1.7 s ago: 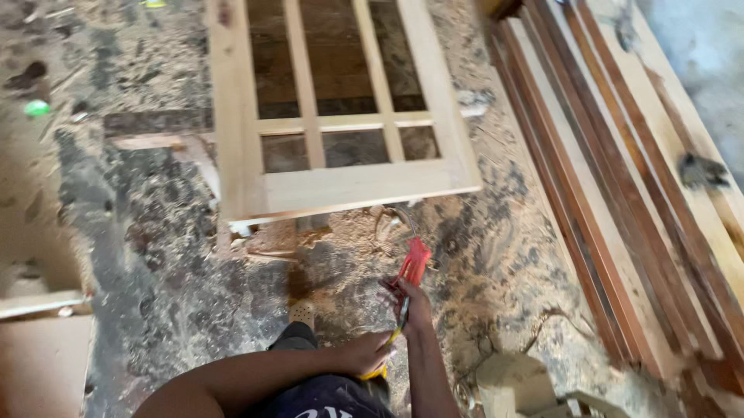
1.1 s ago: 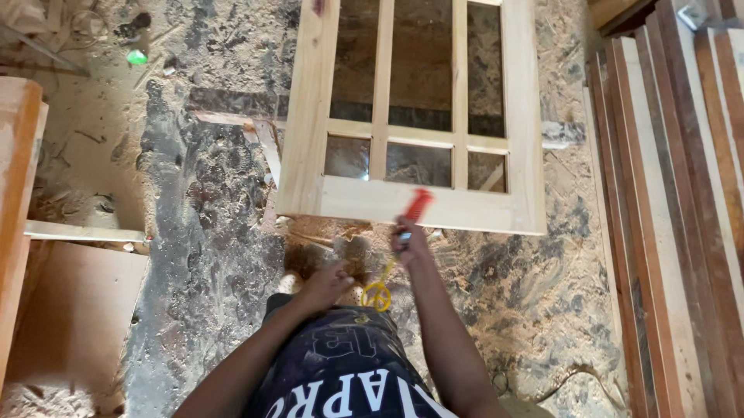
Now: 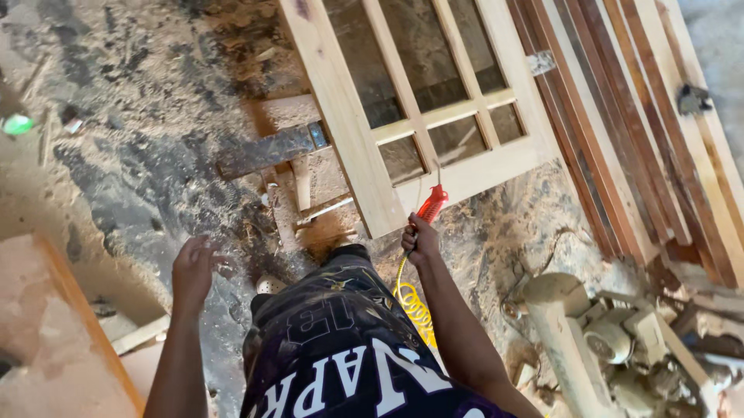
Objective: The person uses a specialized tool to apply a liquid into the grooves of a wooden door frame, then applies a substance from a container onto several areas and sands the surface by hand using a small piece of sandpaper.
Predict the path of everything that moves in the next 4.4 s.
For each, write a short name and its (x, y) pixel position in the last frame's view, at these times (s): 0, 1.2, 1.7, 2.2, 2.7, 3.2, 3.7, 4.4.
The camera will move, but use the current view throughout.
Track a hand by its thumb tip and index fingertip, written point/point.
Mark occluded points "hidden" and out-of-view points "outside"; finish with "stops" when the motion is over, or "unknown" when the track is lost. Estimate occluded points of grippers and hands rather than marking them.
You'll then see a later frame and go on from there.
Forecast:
red air blow gun: (430, 208) (434, 192) (440, 199) (447, 211) (385, 196) (334, 142) (312, 30) outside
yellow coiled air hose: (414, 308) (522, 239) (525, 231) (528, 243) (420, 283) (334, 253) (284, 128) (289, 91)
left hand: (209, 247)/(209, 237) (395, 163)/(390, 137) (406, 167)/(406, 146) (410, 167)/(408, 167) (308, 217)/(305, 214) (156, 220)/(157, 217) (50, 134)/(57, 132) outside
right hand: (413, 211)/(411, 219) (441, 205)/(436, 200) (452, 212)/(447, 212) (456, 226)/(456, 224) (375, 213)/(381, 216) (319, 150)/(321, 160) (299, 30)/(294, 41) outside

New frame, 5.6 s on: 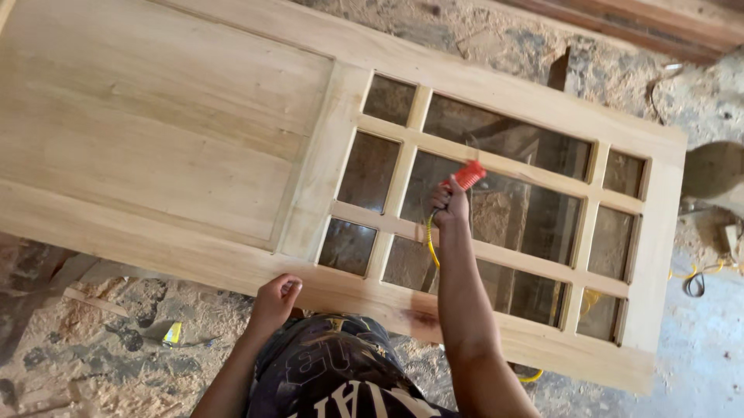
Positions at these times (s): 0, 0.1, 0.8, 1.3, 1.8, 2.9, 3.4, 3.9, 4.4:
red air blow gun: (466, 178) (461, 176) (558, 248) (390, 241) (278, 270) (302, 181) (280, 171) (238, 152) (250, 200)
yellow coiled air hose: (525, 375) (531, 376) (565, 364) (505, 364) (403, 351) (364, 318) (363, 299) (320, 276) (305, 289)
left hand: (299, 287)/(299, 284) (309, 278)/(308, 276) (323, 252)/(323, 252) (321, 239)/(317, 221) (245, 267)/(232, 238) (191, 205)/(175, 178) (190, 203)/(174, 176) (184, 201)/(172, 175) (171, 204)/(169, 174)
right hand: (449, 178)/(446, 191) (451, 177)/(447, 189) (542, 251)/(540, 261) (383, 259)/(379, 264) (274, 290)/(278, 299) (287, 195)/(295, 203) (266, 187)/(273, 195) (222, 169)/(234, 175) (234, 214)/(242, 222)

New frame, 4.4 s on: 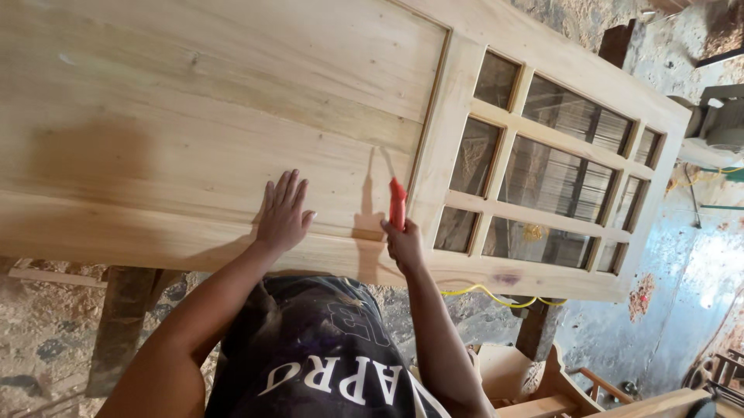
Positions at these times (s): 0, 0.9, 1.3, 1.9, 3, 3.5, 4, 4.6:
red air blow gun: (398, 206) (318, 173) (244, 150) (103, 94) (383, 61) (377, 45) (90, 158) (100, 150)
yellow coiled air hose: (502, 301) (478, 281) (459, 282) hidden (482, 241) (468, 203) (246, 201) (240, 208)
left hand: (314, 214)/(303, 180) (316, 198)/(305, 162) (289, 184)/(275, 149) (145, 127)/(100, 94) (147, 110)/(97, 82) (143, 112)/(86, 82) (147, 120)/(92, 92) (147, 125)/(95, 98)
right hand: (385, 222)/(390, 228) (315, 197)/(329, 197) (245, 178)/(254, 172) (113, 125)/(138, 128) (366, 83)/(382, 92) (361, 66)/(371, 75) (108, 178)/(112, 157) (115, 182)/(137, 174)

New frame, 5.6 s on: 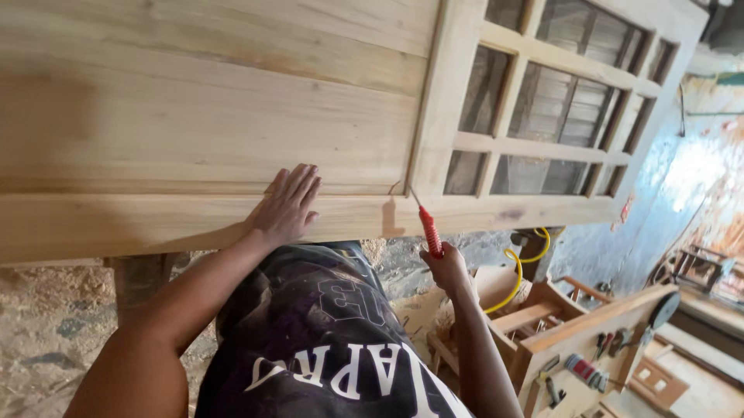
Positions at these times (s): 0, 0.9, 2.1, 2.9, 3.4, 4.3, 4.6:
red air blow gun: (430, 232) (449, 146) (28, 9) (379, 3) (486, 154) (468, 238) (477, 251)
yellow coiled air hose: (517, 265) (540, 233) hidden (501, 185) (553, 223) (538, 264) (543, 279)
left hand: (318, 215)/(318, 177) (369, 119)/(359, 76) (72, 40)/outside (70, 25)/outside (258, 67)/(217, 24) (456, 206)/(468, 179) (460, 217)/(471, 190)
right hand: (421, 256)/(430, 259) (435, 164)/(445, 171) (58, 54)/(83, 50) (356, 26)/(367, 33) (468, 159)/(470, 166) (468, 251)/(471, 252) (473, 265)/(479, 267)

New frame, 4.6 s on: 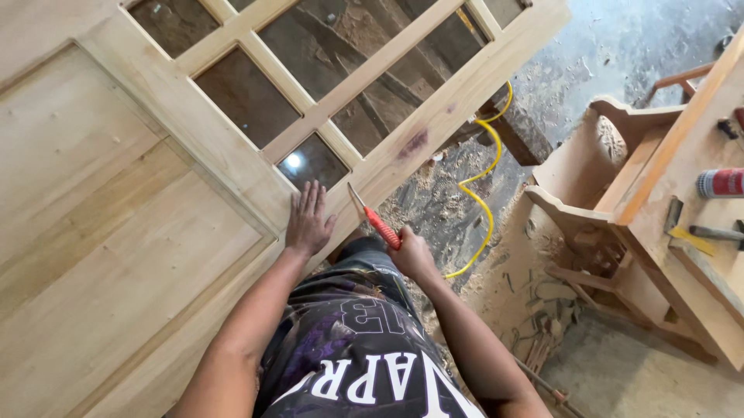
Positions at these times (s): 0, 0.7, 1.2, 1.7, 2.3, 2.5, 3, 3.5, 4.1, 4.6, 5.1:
red air blow gun: (381, 228) (389, 208) (403, 175) (410, 171) (492, 97) (508, 71) (431, 60) (368, 70) outside outside (575, 16)
yellow coiled air hose: (474, 189) (493, 155) (474, 163) (488, 156) (524, 120) (504, 125) (513, 98) (511, 80) outside (511, 55) (552, 84)
left hand: (337, 215)/(322, 185) (352, 199)/(332, 177) (328, 202)/(307, 176) (334, 201)/(313, 174) (405, 159)/(387, 131) (424, 142)/(405, 115) (405, 108)/(377, 87) (346, 81)/(312, 66) (341, 76)/(312, 64) (343, 75)/(314, 63) (405, 59)/(375, 44)
right hand: (389, 244)/(401, 237) (407, 214)/(413, 205) (401, 196)/(409, 193) (411, 194)/(420, 189) (495, 113)/(503, 112) (500, 89)/(508, 91) (440, 81)/(444, 81) (382, 86)/(383, 78) outside outside (567, 37)/(572, 45)

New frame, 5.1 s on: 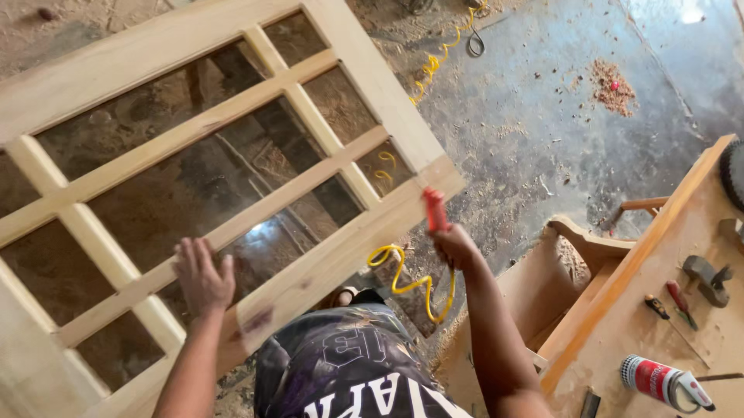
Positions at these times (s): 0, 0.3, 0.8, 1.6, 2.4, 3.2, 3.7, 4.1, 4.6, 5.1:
red air blow gun: (436, 212) (455, 229) (429, 291) (473, 329) (530, 269) (517, 195) (487, 159) (506, 135) (588, 119) (646, 160)
yellow coiled air hose: (409, 279) (412, 284) (411, 273) (486, 244) (572, 177) (542, 119) (503, 84) (516, 69) (585, 52) (631, 78)
left hand: (228, 253)/(195, 236) (357, 253)/(337, 228) (382, 290)/(377, 272) (409, 304)/(406, 285) (414, 221)/(402, 197) (400, 207)/(389, 195) (420, 176)/(407, 163) (432, 132)/(410, 118) (549, 149)/(540, 130) (632, 147)/(626, 147)
right hand: (427, 233)/(433, 240) (443, 246)/(449, 252) (446, 313)/(441, 309) (470, 351)/(473, 335) (540, 286)/(533, 268) (529, 210)/(524, 201) (501, 167)/(496, 158) (512, 146)/(511, 138) (575, 126)/(573, 118) (658, 162)/(646, 159)

